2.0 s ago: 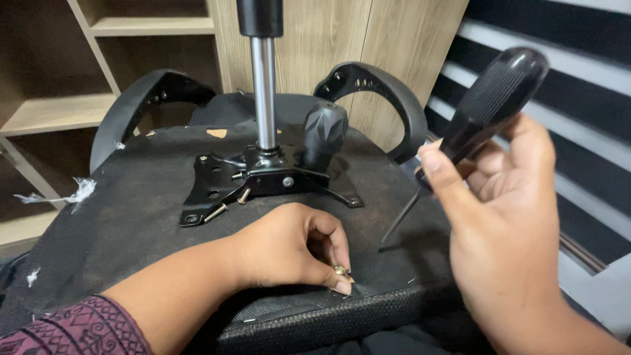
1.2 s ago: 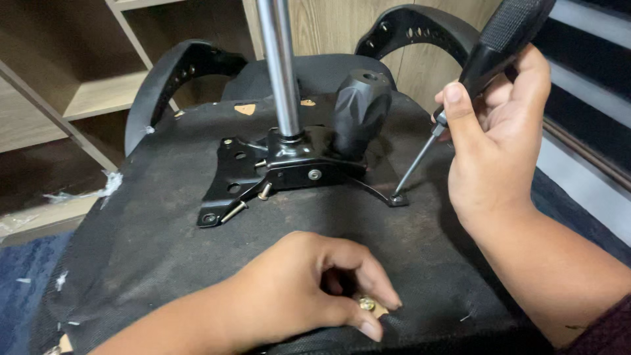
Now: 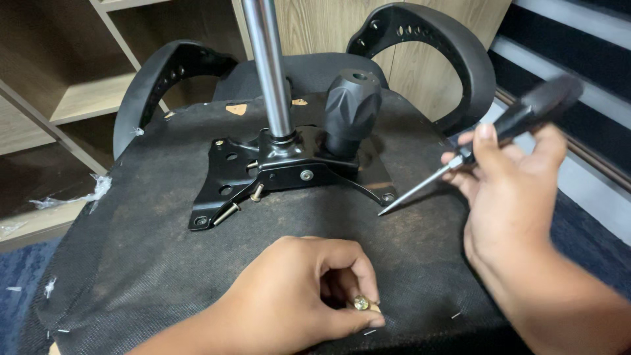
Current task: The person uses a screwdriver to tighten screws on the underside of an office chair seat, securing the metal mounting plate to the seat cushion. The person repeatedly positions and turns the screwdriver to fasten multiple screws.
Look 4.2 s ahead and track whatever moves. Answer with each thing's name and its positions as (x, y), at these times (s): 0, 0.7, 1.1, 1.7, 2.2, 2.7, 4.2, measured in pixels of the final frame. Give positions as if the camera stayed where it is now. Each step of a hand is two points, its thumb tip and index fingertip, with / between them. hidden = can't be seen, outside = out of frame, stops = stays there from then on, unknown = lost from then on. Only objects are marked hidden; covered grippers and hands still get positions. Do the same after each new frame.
black-handled screwdriver: (488, 141) (477, 167) (466, 171) (463, 175) (464, 178) (479, 178) (532, 103)
brass screw: (361, 305) (359, 311) (362, 306) (363, 315) (350, 280) (339, 249) (393, 191)
left hand: (380, 322)/(366, 306) (346, 319)/(386, 312) (368, 342)/(355, 307) (357, 336)/(374, 317) (372, 301)/(361, 293) (349, 260)/(340, 237) (389, 195)/(382, 178)
right hand: (483, 127)/(518, 119) (487, 148)/(498, 151) (469, 150)/(472, 157) (467, 156)/(469, 161) (470, 157)/(471, 161) (487, 159)/(500, 160) (521, 98)/(587, 61)

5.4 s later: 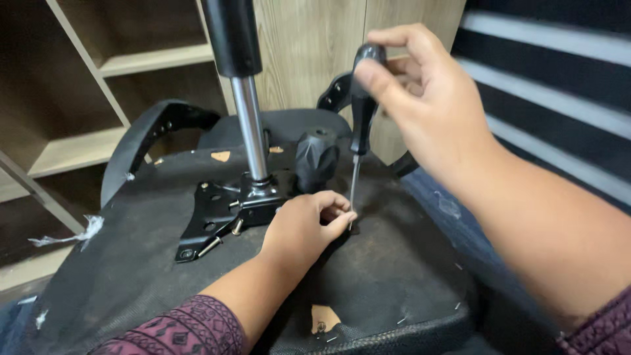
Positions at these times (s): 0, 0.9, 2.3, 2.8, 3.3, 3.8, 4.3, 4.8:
black-handled screwdriver: (361, 133) (360, 133) (368, 157) (375, 152) (394, 139) (428, 144) (418, 114) (418, 80)
left hand: (353, 217)/(346, 209) (305, 220)/(311, 204) (349, 242)/(349, 213) (351, 228)/(350, 216) (346, 220)/(348, 194) (284, 150)/(275, 155) (278, 139)/(278, 157) (273, 139)/(273, 162)
right hand: (362, 83)/(374, 45) (354, 65)/(354, 39) (376, 107)/(384, 73) (378, 128)/(391, 59) (398, 120)/(424, 40) (433, 127)/(469, 59) (422, 94)/(455, 20) (424, 56)/outside

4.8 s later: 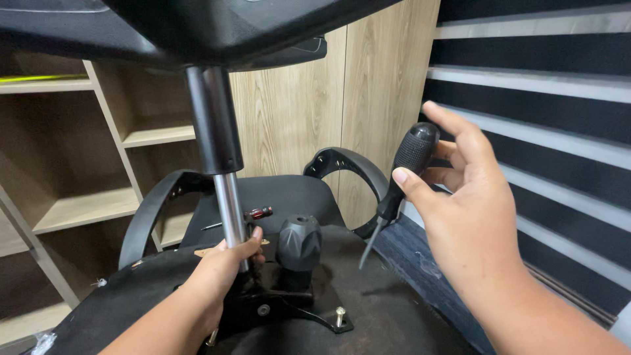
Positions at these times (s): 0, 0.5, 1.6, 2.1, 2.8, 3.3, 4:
black-handled screwdriver: (394, 197) (384, 201) (361, 216) (359, 225) (354, 223) (341, 220) (335, 221)
left hand: (261, 231)/(259, 254) (283, 243)/(211, 204) (345, 314)/(342, 310) (347, 316)/(346, 306) (345, 305)/(342, 303) (353, 312)/(342, 308) (349, 311)/(341, 295)
right hand: (398, 178)/(428, 113) (388, 171)/(412, 108) (360, 189)/(381, 125) (359, 198)/(378, 135) (349, 206)/(374, 131) (335, 180)/(337, 138) (333, 245)/(339, 163)

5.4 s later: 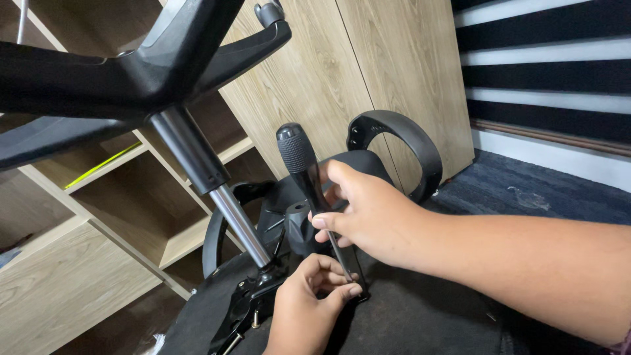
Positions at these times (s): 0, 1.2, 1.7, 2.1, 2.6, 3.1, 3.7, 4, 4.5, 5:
black-handled screwdriver: (317, 201) (311, 207) (324, 201) (319, 200) (302, 216) (309, 211) (320, 214) (315, 218) (326, 220) (335, 218)
right hand: (317, 219)/(309, 190) (308, 226)/(296, 152) (308, 155)/(285, 126) (299, 161)/(292, 129) (286, 183)/(265, 152) (297, 173)/(278, 142) (290, 169)/(310, 143) (292, 174)/(299, 153) (311, 194)/(303, 144) (318, 222)/(307, 167)

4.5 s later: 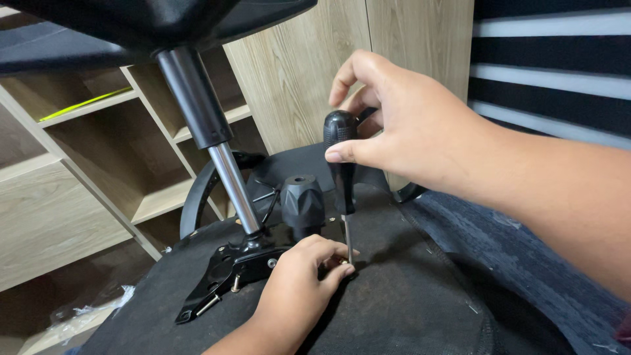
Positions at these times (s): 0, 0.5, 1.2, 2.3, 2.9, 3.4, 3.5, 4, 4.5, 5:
black-handled screwdriver: (344, 189) (352, 191) (368, 168) (381, 169) (370, 168) (341, 166) (337, 170) (340, 174) stops
left hand: (352, 271)/(348, 258) (352, 269)/(347, 251) (360, 271)/(348, 237) (355, 273)/(354, 257) (363, 264)/(354, 261) (353, 258)/(344, 258) (350, 258)/(341, 257) (342, 261)/(333, 253) (351, 256)/(349, 250) (350, 258)/(351, 257)
right hand: (334, 159)/(336, 104) (335, 191)/(332, 132) (369, 144)/(385, 140) (439, 153)/(426, 158) (439, 150)/(423, 152) (369, 105)/(351, 110) (349, 93)/(329, 93) (332, 109)/(323, 92) (334, 100)/(330, 89) (327, 108)/(321, 94)

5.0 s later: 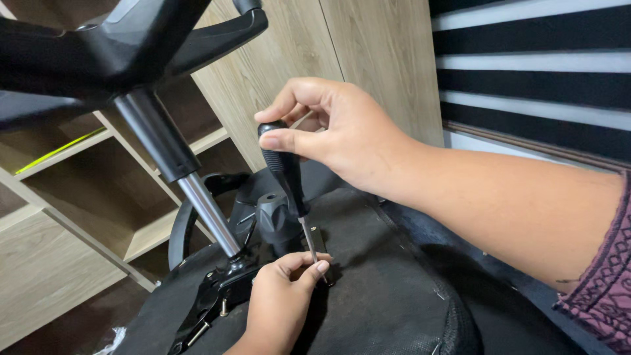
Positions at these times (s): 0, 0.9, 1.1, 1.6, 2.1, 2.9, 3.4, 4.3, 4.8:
black-handled screwdriver: (295, 195) (295, 193) (302, 194) (299, 193) (297, 198) (298, 208) (294, 200) (288, 204) (297, 203)
left hand: (326, 263)/(328, 262) (327, 264)/(327, 269) (327, 263)/(329, 262) (326, 265)/(326, 253) (329, 268)/(325, 249) (331, 270)/(320, 268) (325, 266)/(314, 260) (318, 267)/(312, 269) (307, 256)/(321, 262)
right hand: (270, 141)/(265, 127) (263, 130)/(264, 121) (265, 139)/(282, 128) (277, 130)/(275, 124) (272, 142)/(267, 131) (270, 178)/(272, 149) (279, 164)/(261, 121) (278, 178)/(249, 135) (274, 152)/(276, 133)

